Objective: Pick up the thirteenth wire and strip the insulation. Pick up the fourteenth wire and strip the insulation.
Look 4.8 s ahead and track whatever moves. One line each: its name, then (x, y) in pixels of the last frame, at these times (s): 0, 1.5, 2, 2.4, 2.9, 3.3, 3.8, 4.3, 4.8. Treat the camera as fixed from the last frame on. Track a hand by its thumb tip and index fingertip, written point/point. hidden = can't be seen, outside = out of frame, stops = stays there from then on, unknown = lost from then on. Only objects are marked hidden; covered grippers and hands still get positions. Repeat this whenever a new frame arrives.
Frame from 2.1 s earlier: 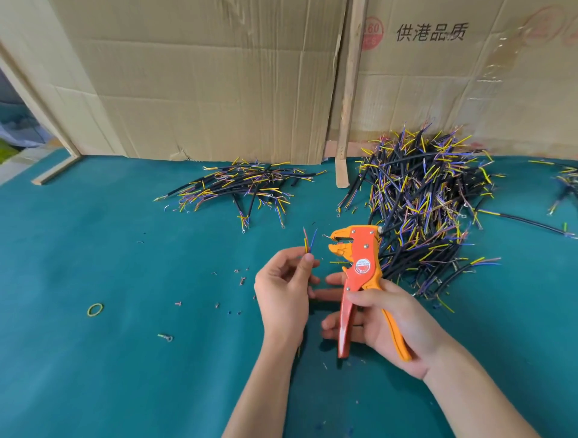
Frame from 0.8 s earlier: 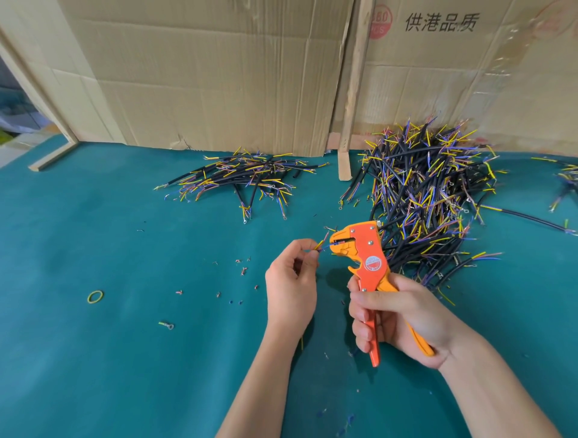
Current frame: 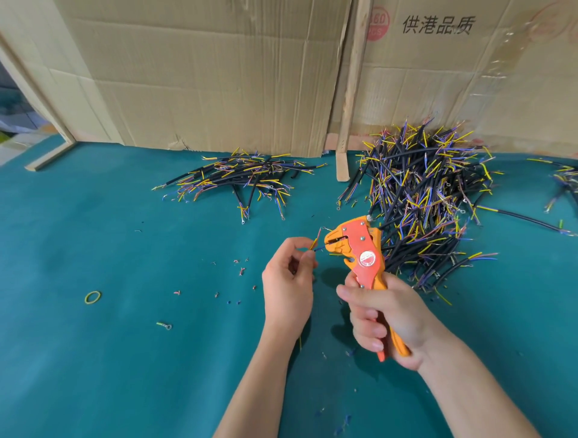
orange wire stripper: (368, 264) (360, 272) (365, 264) (398, 250) (382, 254) (372, 257) (398, 248) (388, 252) (372, 260)
short black wire with colored cores: (300, 276) (296, 273) (297, 275) (341, 237) hidden hidden hidden hidden hidden
short black wire with colored cores: (251, 195) (251, 195) (251, 195) (251, 195) (250, 194) (259, 217) (326, 296) (323, 270) (303, 274)
left hand: (306, 253)/(315, 250) (298, 256)/(311, 252) (304, 255)/(309, 252) (346, 203)/(354, 207) (239, 210)/(236, 209) (249, 234)/(255, 237) (313, 313)/(313, 302) (318, 270)/(339, 247) (314, 248)/(322, 253)
right hand: (338, 293)/(360, 294) (336, 304)/(342, 303) (335, 286)/(347, 290) (382, 282)/(360, 263) (363, 287)/(345, 267) (352, 292)/(333, 270) (370, 274)/(349, 249) (360, 281)/(347, 254) (349, 288)/(332, 269)

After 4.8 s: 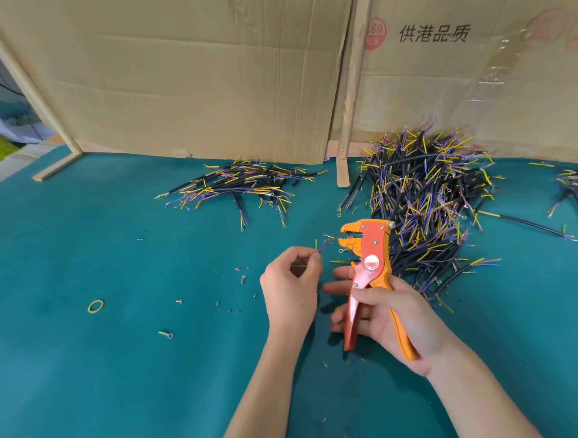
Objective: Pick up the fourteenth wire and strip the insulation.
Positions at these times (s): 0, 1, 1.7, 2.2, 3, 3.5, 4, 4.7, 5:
orange wire stripper: (371, 267) (365, 277) (365, 279) (369, 272) (373, 278) (374, 278) (383, 266) (386, 262) (377, 264)
left hand: (315, 255)/(322, 260) (304, 257)/(315, 252) (308, 258)/(316, 255) (313, 261)/(319, 255) (310, 257)/(322, 254) (309, 257)/(321, 253) (308, 263)/(324, 252) (282, 218)/(271, 218) (275, 232)/(273, 240)
right hand: (349, 295)/(332, 276) (347, 315)/(331, 296) (340, 310)/(345, 307) (339, 295)/(358, 306) (355, 320)/(348, 302) (352, 314)/(354, 307) (353, 292)/(359, 290) (356, 295)/(349, 274) (349, 297)/(343, 279)

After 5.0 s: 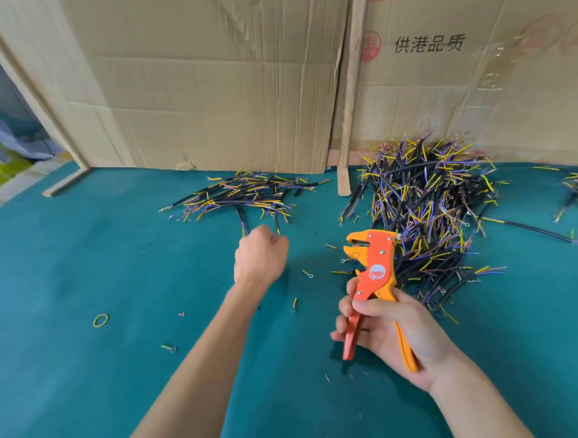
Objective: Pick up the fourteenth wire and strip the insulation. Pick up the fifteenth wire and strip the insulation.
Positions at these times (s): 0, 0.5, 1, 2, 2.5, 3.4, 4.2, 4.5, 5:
orange wire stripper: (377, 276) (388, 270) (392, 268) (387, 271) (380, 283) (369, 290) (383, 277) (368, 290) (364, 292)
short black wire with colored cores: (276, 222) (339, 309) (342, 332) (324, 315) (317, 318) (317, 317) (316, 316) (317, 317) (319, 323)
left hand: (276, 243)/(274, 251) (324, 374)/(313, 374) (339, 304)/(350, 306) (330, 289)/(340, 271) (319, 271)/(325, 271) (321, 273)/(325, 270) (321, 276)/(324, 262) (321, 278)/(323, 265) (320, 282)/(323, 273)
right hand: (349, 311)/(343, 291) (362, 297)/(341, 280) (374, 299)/(343, 274) (366, 298)/(345, 268) (363, 314)/(342, 304) (344, 318)/(346, 319) (356, 304)/(354, 297) (349, 330)/(341, 312) (345, 330)/(338, 313)

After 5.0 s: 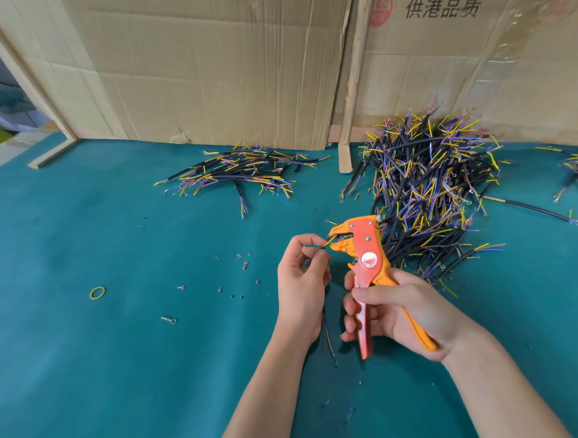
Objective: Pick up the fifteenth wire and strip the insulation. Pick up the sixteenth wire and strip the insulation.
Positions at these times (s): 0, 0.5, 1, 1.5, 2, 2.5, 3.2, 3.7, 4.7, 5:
orange wire stripper: (368, 265) (383, 267) (388, 260) (409, 243) (416, 239) (382, 250) (370, 256) (371, 253) (358, 257) (357, 255)
short black wire with colored cores: (238, 188) (238, 188) (238, 188) (238, 188) (237, 182) (247, 213) (308, 273) (304, 260) (296, 263) (297, 267)
left hand: (322, 256)/(326, 247) (330, 256)/(338, 258) (333, 256)/(337, 259) (328, 257)/(331, 251) (264, 186)/(245, 189) (245, 227)/(239, 243) (303, 246)/(290, 253) (305, 246)/(304, 231) (315, 234)/(320, 232) (315, 236)/(326, 231)
right hand: (349, 301)/(341, 286) (371, 311)/(358, 293) (360, 287)/(389, 301) (391, 269)/(374, 256) (398, 262)/(376, 247) (359, 282)/(344, 264) (345, 284)/(331, 269) (351, 278)/(331, 266) (338, 286)/(322, 274) (336, 283)/(319, 274)

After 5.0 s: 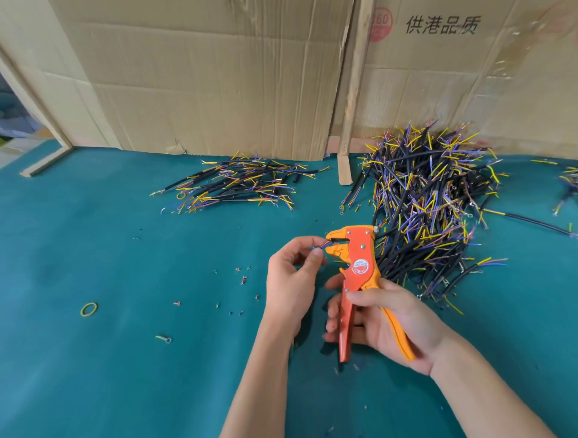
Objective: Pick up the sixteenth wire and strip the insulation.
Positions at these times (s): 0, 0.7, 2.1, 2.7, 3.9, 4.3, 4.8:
orange wire stripper: (360, 271) (352, 251) stops
short black wire with colored cores: (299, 285) (291, 261) (295, 269) (290, 263) stops
left hand: (316, 250)/(327, 245) (291, 242)/(296, 238) (302, 242)/(301, 231) (296, 241)/(307, 229) (301, 240)/(312, 229) stops
right hand: (339, 302)/(320, 290) (337, 275)/(310, 267) (325, 261)/(335, 280) (330, 266)/(322, 260) (327, 262)/(328, 273) (326, 266)/(330, 273) (330, 260)/(330, 273)

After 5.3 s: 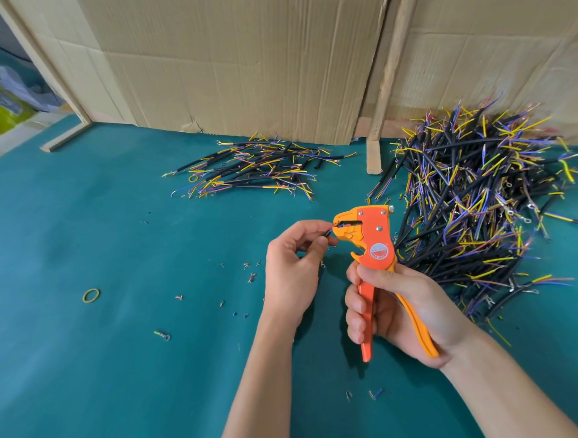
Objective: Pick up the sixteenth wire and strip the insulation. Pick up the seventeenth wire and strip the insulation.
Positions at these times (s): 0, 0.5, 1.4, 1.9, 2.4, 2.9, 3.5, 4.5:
orange wire stripper: (379, 256) (380, 256) (378, 255) (383, 253) (419, 260) (393, 260) (392, 259) (390, 251)
short black wire with colored cores: (306, 275) (306, 275) (305, 275) (299, 270) (365, 239) hidden hidden hidden
short black wire with colored cores: hidden hidden hidden hidden hidden (260, 189) (298, 238) (308, 252)
left hand: (322, 239)/(334, 229) (323, 239)/(335, 229) (322, 238)/(333, 230) (304, 234)/(316, 221) (387, 231)/(391, 232) (264, 193)/(271, 191) (308, 221)/(314, 221) (316, 236)/(323, 237)
right hand: (351, 274)/(349, 280) (355, 265)/(357, 287) (348, 275)/(349, 280) (357, 280)/(347, 268) (388, 291)/(362, 269) (364, 291)/(348, 273) (366, 288)/(346, 270) (366, 281)/(336, 255)

